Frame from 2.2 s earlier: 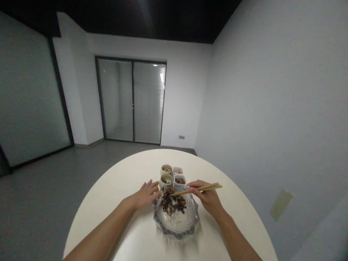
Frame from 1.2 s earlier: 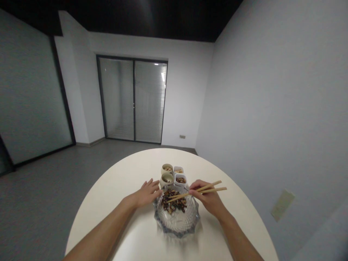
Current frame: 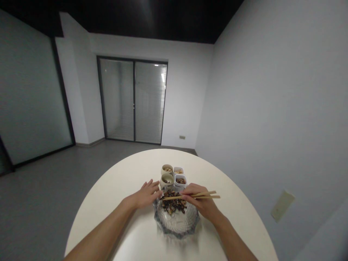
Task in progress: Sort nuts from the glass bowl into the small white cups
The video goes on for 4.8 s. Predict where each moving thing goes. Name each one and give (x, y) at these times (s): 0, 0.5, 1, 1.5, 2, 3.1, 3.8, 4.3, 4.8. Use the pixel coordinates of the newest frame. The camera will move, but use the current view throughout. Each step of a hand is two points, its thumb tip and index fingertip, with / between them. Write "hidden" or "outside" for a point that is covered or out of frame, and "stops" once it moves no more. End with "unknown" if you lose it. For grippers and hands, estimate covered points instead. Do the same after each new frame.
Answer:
pair of wooden chopsticks: (191, 196) (198, 191) (196, 189) (198, 188) (196, 192) (197, 191) (208, 184) (207, 185) (203, 188)
right hand: (182, 196)/(180, 195) (189, 186)/(186, 186) (189, 185)/(186, 184) (190, 184)/(191, 189) (188, 190)/(191, 192) (189, 188)/(189, 189) (199, 178)/(199, 178) (198, 179)/(199, 179) (195, 182)/(196, 185)

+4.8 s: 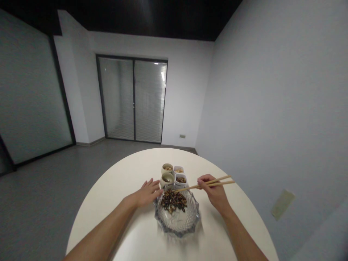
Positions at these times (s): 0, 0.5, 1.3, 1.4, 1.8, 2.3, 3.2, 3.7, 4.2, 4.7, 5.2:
pair of wooden chopsticks: (206, 185) (199, 188) (200, 187) (201, 187) (200, 184) (199, 185) (200, 184) (196, 187) (197, 187) (201, 185) (200, 186)
right hand: (198, 180)/(198, 182) (191, 185)/(191, 187) (192, 184)/(191, 184) (192, 183)/(192, 184) (192, 180)/(190, 181) (191, 180)/(191, 181) (192, 180)/(193, 183) (189, 182)/(190, 185) (190, 182)/(190, 183) (194, 179)/(193, 180) (191, 180)/(191, 182)

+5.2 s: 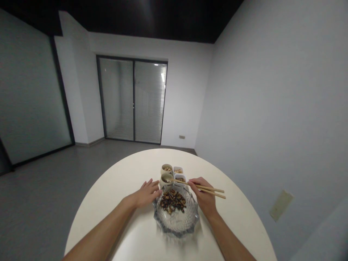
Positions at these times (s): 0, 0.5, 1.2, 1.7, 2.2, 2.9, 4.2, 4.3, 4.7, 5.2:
pair of wooden chopsticks: (197, 187) (198, 188) (193, 189) (195, 188) (203, 185) (206, 184) (192, 193) (191, 193) (191, 194) (197, 191)
right hand: (189, 182)/(188, 183) (190, 183)/(189, 187) (186, 184)/(186, 186) (189, 183)/(188, 185) (195, 179)/(195, 181) (197, 179)/(197, 181) (183, 193)/(185, 195) (183, 193)/(184, 196) (183, 193)/(183, 195) (188, 188)/(187, 190)

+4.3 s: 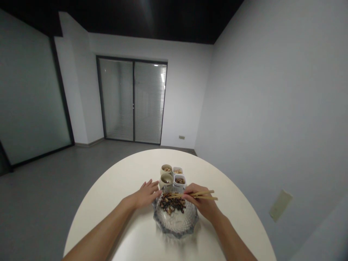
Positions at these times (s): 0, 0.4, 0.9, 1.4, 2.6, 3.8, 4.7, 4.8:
pair of wooden chopsticks: (191, 195) (191, 195) (197, 192) (204, 187) (195, 190) (198, 189) (203, 187) (202, 187)
right hand: (182, 195)/(183, 197) (182, 194)/(182, 197) (187, 189)/(186, 191) (195, 181)/(194, 184) (188, 187)/(189, 190) (191, 185)/(191, 187) (195, 181)/(195, 184) (194, 181)/(194, 184)

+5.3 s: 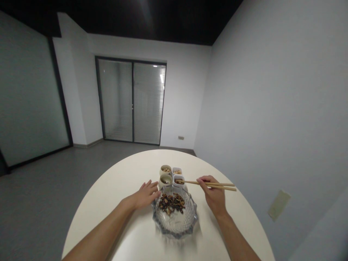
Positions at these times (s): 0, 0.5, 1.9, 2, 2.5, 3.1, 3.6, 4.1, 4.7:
pair of wooden chopsticks: (208, 184) (204, 186) (197, 191) (199, 190) (194, 191) (207, 186) (205, 185) (207, 185) (200, 189)
right hand: (198, 179)/(198, 181) (196, 181)/(196, 183) (189, 187)/(186, 187) (190, 186)/(187, 186) (187, 189)/(185, 189) (197, 181)/(195, 180) (195, 181)/(194, 181) (199, 180)/(198, 182) (191, 186)/(193, 190)

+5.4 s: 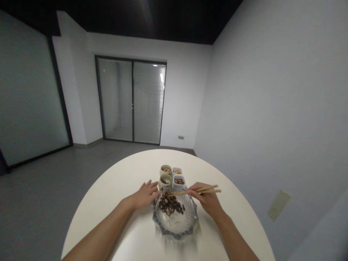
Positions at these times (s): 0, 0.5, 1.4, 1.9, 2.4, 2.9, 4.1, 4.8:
pair of wooden chopsticks: (195, 191) (193, 191) (195, 189) (203, 186) (203, 184) (204, 186) (195, 191) (194, 192)
right hand: (187, 190)/(188, 193) (188, 188)/(187, 188) (190, 186)/(188, 185) (196, 181)/(195, 180) (195, 180)/(194, 179) (196, 182)/(196, 181) (188, 188)/(188, 190) (187, 190)/(185, 190)

